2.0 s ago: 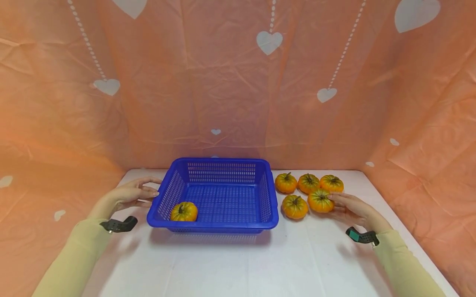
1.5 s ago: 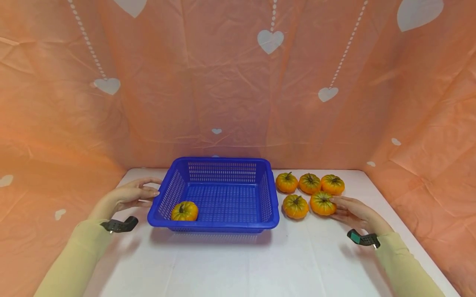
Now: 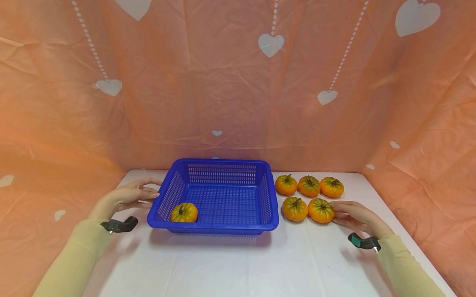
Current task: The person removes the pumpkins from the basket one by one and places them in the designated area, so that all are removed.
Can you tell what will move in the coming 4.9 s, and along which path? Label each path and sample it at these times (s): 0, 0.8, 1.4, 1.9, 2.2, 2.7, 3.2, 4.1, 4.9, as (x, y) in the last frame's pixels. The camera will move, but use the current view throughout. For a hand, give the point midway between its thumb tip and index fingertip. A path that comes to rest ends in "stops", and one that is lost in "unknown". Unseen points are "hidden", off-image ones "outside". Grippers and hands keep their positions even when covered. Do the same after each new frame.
right hand: (328, 206) (336, 187) (320, 174) (284, 168) (263, 169) (229, 172) (212, 175) (195, 190) (187, 198)

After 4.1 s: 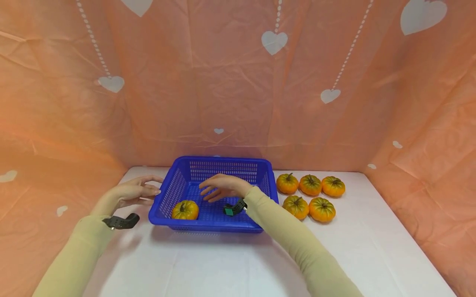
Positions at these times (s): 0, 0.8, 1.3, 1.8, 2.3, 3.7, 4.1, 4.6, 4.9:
small orange pumpkin: (185, 210) (185, 210) (185, 210) (185, 210) (185, 211) (187, 211) (189, 212) (191, 202) (199, 193)
right hand: (197, 188) (189, 196) (187, 198) (186, 203) (186, 205) (183, 207) (184, 207) (188, 195) (197, 185)

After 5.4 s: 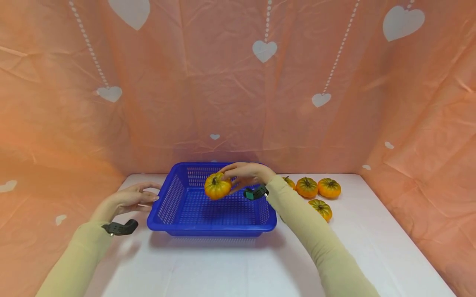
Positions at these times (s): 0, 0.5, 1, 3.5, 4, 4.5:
small orange pumpkin: (217, 186) (242, 178) (270, 174) hidden hidden hidden
right hand: (216, 178) (242, 170) (271, 165) unknown

